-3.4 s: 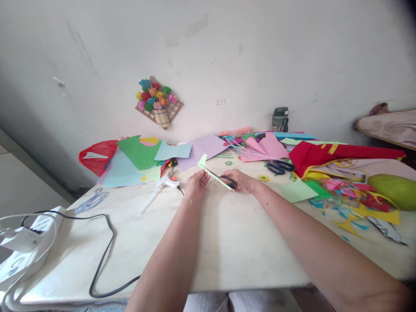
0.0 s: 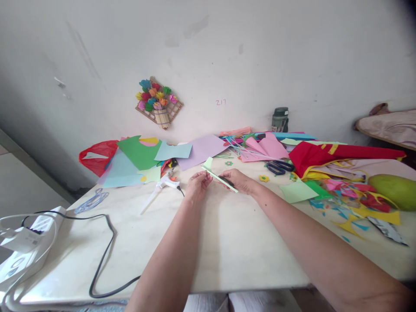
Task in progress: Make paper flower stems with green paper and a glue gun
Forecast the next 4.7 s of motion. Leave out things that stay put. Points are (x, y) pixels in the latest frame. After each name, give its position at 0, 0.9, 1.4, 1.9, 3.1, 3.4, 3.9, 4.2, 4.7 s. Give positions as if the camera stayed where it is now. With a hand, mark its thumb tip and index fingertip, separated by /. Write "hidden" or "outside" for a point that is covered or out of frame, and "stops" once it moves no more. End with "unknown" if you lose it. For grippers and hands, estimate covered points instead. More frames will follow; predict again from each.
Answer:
thin light green paper strip: (220, 179) (219, 177) (220, 179) (212, 177) (202, 192) (201, 191) (214, 195) (213, 199) (216, 191)
small black-handled scissors: (223, 179) (223, 178) (223, 178) (229, 171) stops
small light green paper offcut: (208, 162) (212, 163) hidden hidden hidden hidden (295, 171) stops
left hand: (207, 173)/(206, 173) (210, 174)/(209, 174) (209, 174)/(209, 174) (199, 170)/(200, 169) (203, 168)/(202, 169) (204, 169)/(202, 170) (218, 168)/(215, 166) (223, 169)/(219, 167) (224, 172)/(227, 178)
right hand: (218, 180)/(217, 183) (216, 179)/(219, 183) (214, 180)/(215, 182) (222, 173)/(225, 172) (215, 174)/(214, 176) (246, 155)/(243, 155) (234, 161)/(233, 164) (218, 165)/(221, 169) (225, 163)/(227, 166)

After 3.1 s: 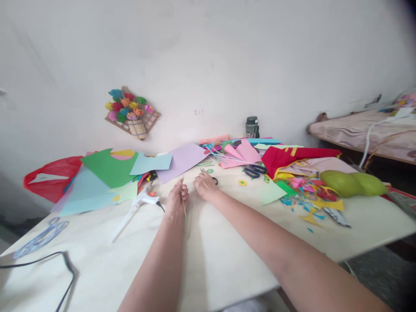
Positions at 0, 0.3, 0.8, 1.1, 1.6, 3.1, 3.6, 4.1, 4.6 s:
thin light green paper strip: (184, 205) (183, 205) (196, 207) (196, 212) (198, 203) (204, 197) (196, 207) stops
left hand: (183, 180)/(182, 182) (184, 181)/(183, 182) (199, 178)/(196, 176) (203, 179)/(199, 177) (205, 182)/(209, 188) (180, 178)/(181, 186) (203, 182)/(202, 189) stops
right hand: (197, 184)/(196, 186) (224, 163)/(222, 163) (214, 170)/(213, 173) (199, 176)/(202, 179) (205, 172)/(207, 176) (209, 170)/(210, 175) (202, 175)/(202, 180) stops

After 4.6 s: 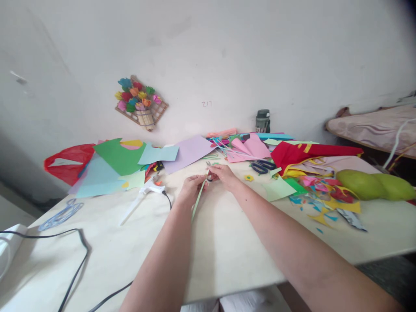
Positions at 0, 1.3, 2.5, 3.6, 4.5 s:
thin light green paper strip: (198, 199) (200, 205) (199, 205) (200, 204) (183, 199)
small yellow paper flower: (249, 178) (249, 178) (235, 170) (209, 176) (194, 176)
left hand: (207, 176)/(208, 180) (207, 177)/(207, 179) (206, 176)/(206, 178) (207, 177)/(206, 179) (180, 175)/(179, 176)
right hand: (208, 168)/(207, 170) (210, 168)/(210, 170) (237, 170)/(237, 170) (210, 175)/(211, 175) (198, 173)/(196, 174)

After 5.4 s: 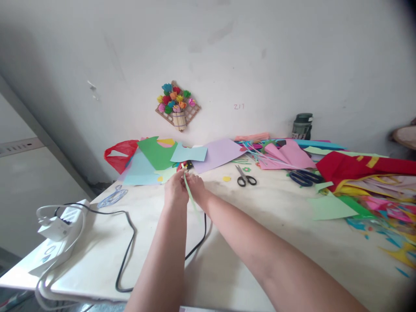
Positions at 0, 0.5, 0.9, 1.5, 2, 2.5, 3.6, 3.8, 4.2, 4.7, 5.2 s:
thin light green paper strip: (190, 193) (200, 184) (216, 200) (211, 203) (210, 202) (211, 202) (210, 202) (210, 202) (211, 202) (207, 200) (206, 198)
white hot glue gun: (205, 162) (217, 151) (250, 156) (247, 165) (245, 166) (245, 168) (245, 169) (245, 168) stops
left hand: (185, 170)/(185, 169) (198, 158)/(197, 158) (223, 178)/(221, 180) (217, 178)/(217, 176) (218, 179)/(215, 178) (218, 180)/(215, 178) (217, 180)/(215, 178) (217, 179)/(215, 178) (217, 180)/(216, 178) (211, 177)/(210, 176) (210, 175)/(208, 178)

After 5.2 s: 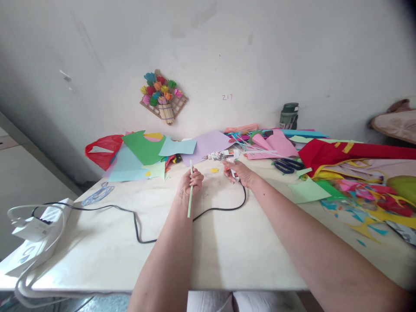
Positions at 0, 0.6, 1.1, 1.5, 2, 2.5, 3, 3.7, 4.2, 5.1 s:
thin light green paper strip: (191, 190) (195, 190) (189, 184) (184, 161) (200, 179) (205, 184) (205, 186) (213, 189) stops
small yellow paper flower: (215, 171) (215, 171) (215, 171) (215, 171) (215, 171) (212, 167) (217, 168) (229, 163) (231, 165) (234, 169)
white hot glue gun: (224, 156) (221, 159) (203, 168) (190, 176) (180, 180) stops
left hand: (195, 168)/(193, 171) (198, 169)/(194, 174) (184, 161)/(184, 164) (177, 136)/(180, 143) (197, 152)/(196, 156) (205, 160)/(203, 163) (205, 162)/(203, 164) (223, 168)/(220, 172) (227, 172)/(224, 175) (227, 173)/(223, 178)

